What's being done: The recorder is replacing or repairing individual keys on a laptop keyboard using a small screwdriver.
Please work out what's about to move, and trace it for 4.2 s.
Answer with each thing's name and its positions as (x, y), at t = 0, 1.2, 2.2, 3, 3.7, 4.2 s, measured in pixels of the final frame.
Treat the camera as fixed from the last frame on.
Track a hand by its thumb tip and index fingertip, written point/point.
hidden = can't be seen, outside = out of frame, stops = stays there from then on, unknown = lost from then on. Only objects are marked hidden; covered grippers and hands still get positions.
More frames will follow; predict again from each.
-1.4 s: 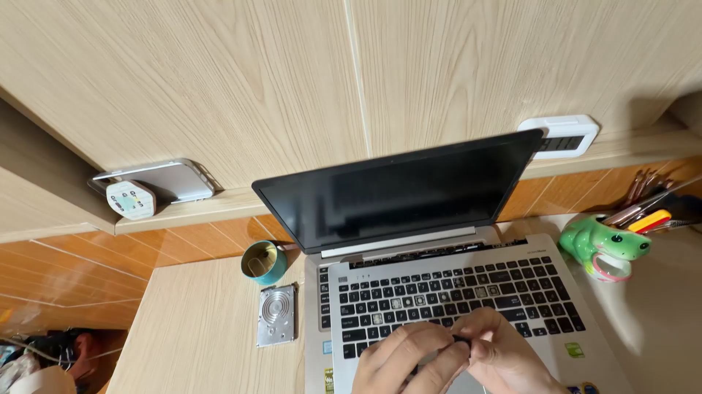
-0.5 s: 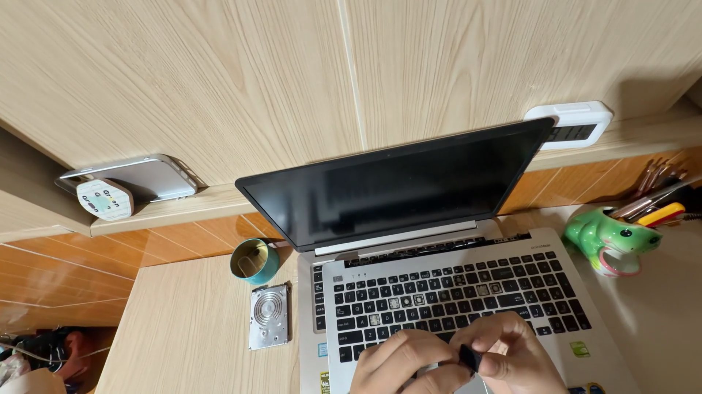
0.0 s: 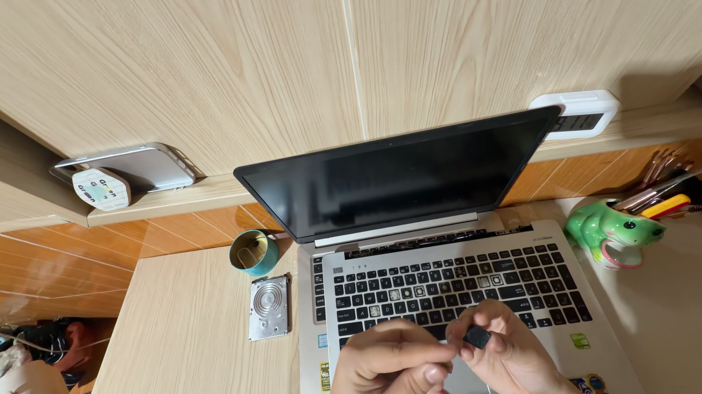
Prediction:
black square keycap: (477, 337) (467, 346) (464, 336) (473, 315) (453, 318) (452, 326)
small key hinge clip: hidden (456, 349) hidden (460, 319) hidden hidden
left hand: (444, 369)/(447, 348) (459, 353)/(449, 344) (458, 338)/(417, 361) (469, 335)/(449, 314) (446, 319)/(446, 316) (442, 327)/(439, 320)
right hand: (497, 338)/(480, 321) (478, 361)/(480, 343) (481, 348)/(477, 333) (486, 321)/(492, 309) (474, 320)/(462, 316) (469, 333)/(451, 311)

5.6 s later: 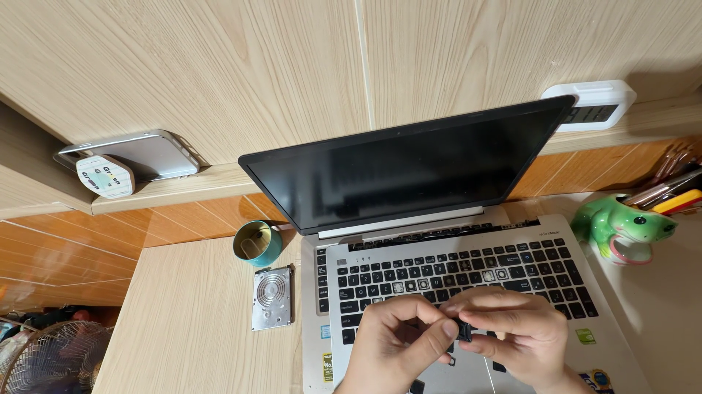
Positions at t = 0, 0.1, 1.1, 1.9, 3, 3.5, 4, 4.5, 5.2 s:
black square keycap: (463, 331) (463, 330) (463, 336) (465, 332) (468, 330) (466, 325) (470, 337) (491, 351) (503, 365)
left hand: (452, 327)/(451, 333) (451, 328)/(450, 335) (450, 331)/(447, 339) (455, 326)/(449, 333) (466, 328)/(451, 332) (461, 321)/(448, 327) (455, 332)/(448, 337) (468, 358)/(465, 359) (459, 368)/(455, 357)
right hand: (463, 345)/(466, 312) (463, 346)/(465, 313) (459, 347)/(464, 315) (461, 343)/(466, 313) (468, 341)/(473, 314) (467, 340)/(470, 318) (472, 354)/(475, 317) (497, 371)/(494, 335) (518, 376)/(502, 347)

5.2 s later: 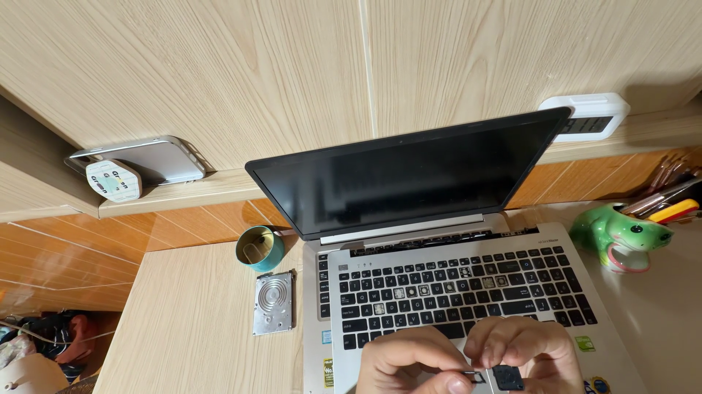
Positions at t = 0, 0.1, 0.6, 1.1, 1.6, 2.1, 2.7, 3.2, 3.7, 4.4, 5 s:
black square keycap: (508, 378) (507, 378) (497, 383) (492, 385) (495, 374) (491, 329) (478, 328) (476, 328) (484, 327) (496, 341) (489, 345)
small key hinge clip: (475, 377) (471, 374) hidden hidden hidden hidden hidden hidden (467, 329) (482, 357) (478, 352)
left hand: (464, 380)/(460, 369) (463, 381)/(457, 367) (474, 385)/(471, 383) (469, 372)/(465, 374) (475, 373)/(462, 365) (480, 351)/(479, 329) (462, 329)/(467, 334) (460, 330)/(460, 336) (461, 335)/(462, 339) (470, 358)/(468, 355) (466, 350)/(463, 355)
right hand: (523, 388)/(507, 359) (520, 388)/(504, 360) (519, 390)/(498, 362) (508, 392)/(497, 369) (501, 389)/(493, 357) (496, 342)/(494, 313) (476, 339)/(480, 310) (481, 341)/(480, 301) (492, 341)/(485, 307) (507, 355)/(495, 322) (496, 363)/(492, 331)

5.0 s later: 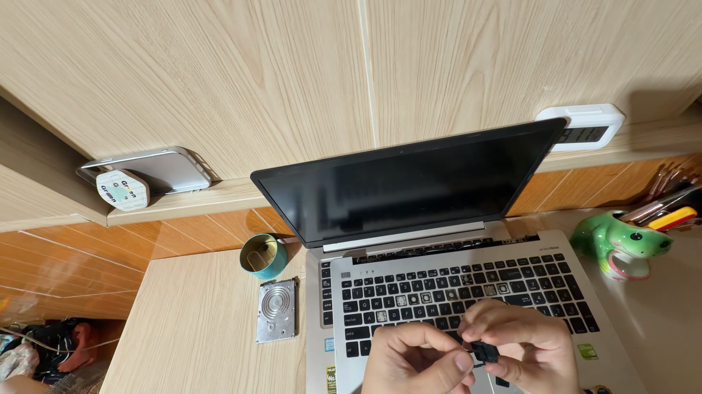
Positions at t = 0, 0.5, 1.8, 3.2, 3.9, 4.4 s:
black square keycap: (486, 351) (479, 356) (474, 351) (473, 353) (468, 334) (483, 326)
left hand: (464, 356)/(460, 362) (466, 358)/(461, 365) (462, 351)/(454, 360) (467, 347)/(451, 355) (461, 333)/(455, 340) (467, 330)/(475, 331)
right hand: (493, 369)/(489, 338) (486, 377)/(483, 342) (479, 376)/(479, 340) (482, 371)/(477, 338) (482, 349)/(478, 331) (493, 333)/(499, 336)

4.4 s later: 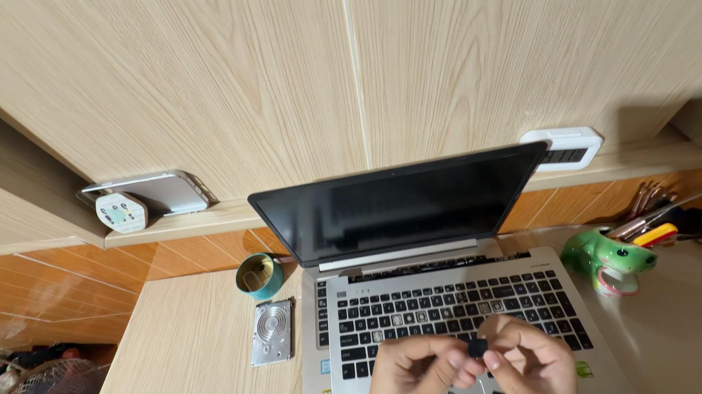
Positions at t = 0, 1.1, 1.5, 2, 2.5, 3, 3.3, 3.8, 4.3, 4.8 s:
black square keycap: (477, 347) (465, 366) outside outside stops
left hand: (461, 351)/(469, 353) (459, 381)/(466, 348) outside/(406, 372) outside outside/(358, 387) outside/(353, 388) outside/(353, 387) outside/(348, 387) (350, 376)/(352, 369) (368, 385)/(363, 351)
right hand: (488, 354)/(494, 357) (474, 366)/(481, 371) (451, 367)/(441, 362) (474, 385)/(470, 373) (448, 382)/(443, 366) (438, 377)/(441, 365) (435, 378)/(433, 365) (439, 356)/(397, 323) (425, 356)/(391, 322) (433, 382)/(422, 346)

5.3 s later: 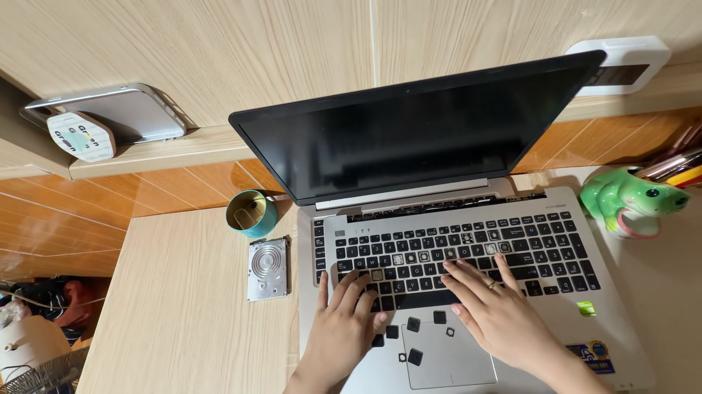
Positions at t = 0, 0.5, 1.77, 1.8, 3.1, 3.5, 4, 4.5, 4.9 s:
black square keycap: (414, 324) (414, 324) (414, 324) (414, 324) (414, 324) (414, 324) (414, 324) (409, 319) (422, 309)
left hand: (383, 309)/(371, 295) (401, 308)/(390, 285) (400, 316)/(389, 282) (400, 316)/(390, 282) (385, 339)/(376, 310) (376, 345)/(372, 325) (371, 356)/(366, 351) (359, 355)/(360, 343) (375, 348)/(373, 329)
right hand: (453, 310)/(446, 274) (439, 294)/(443, 260) (418, 275)/(418, 256) (421, 270)/(416, 256) (464, 284)/(437, 274) (459, 310)/(450, 298) (436, 322)/(431, 304) (414, 328)/(413, 313) (427, 315)/(426, 305)

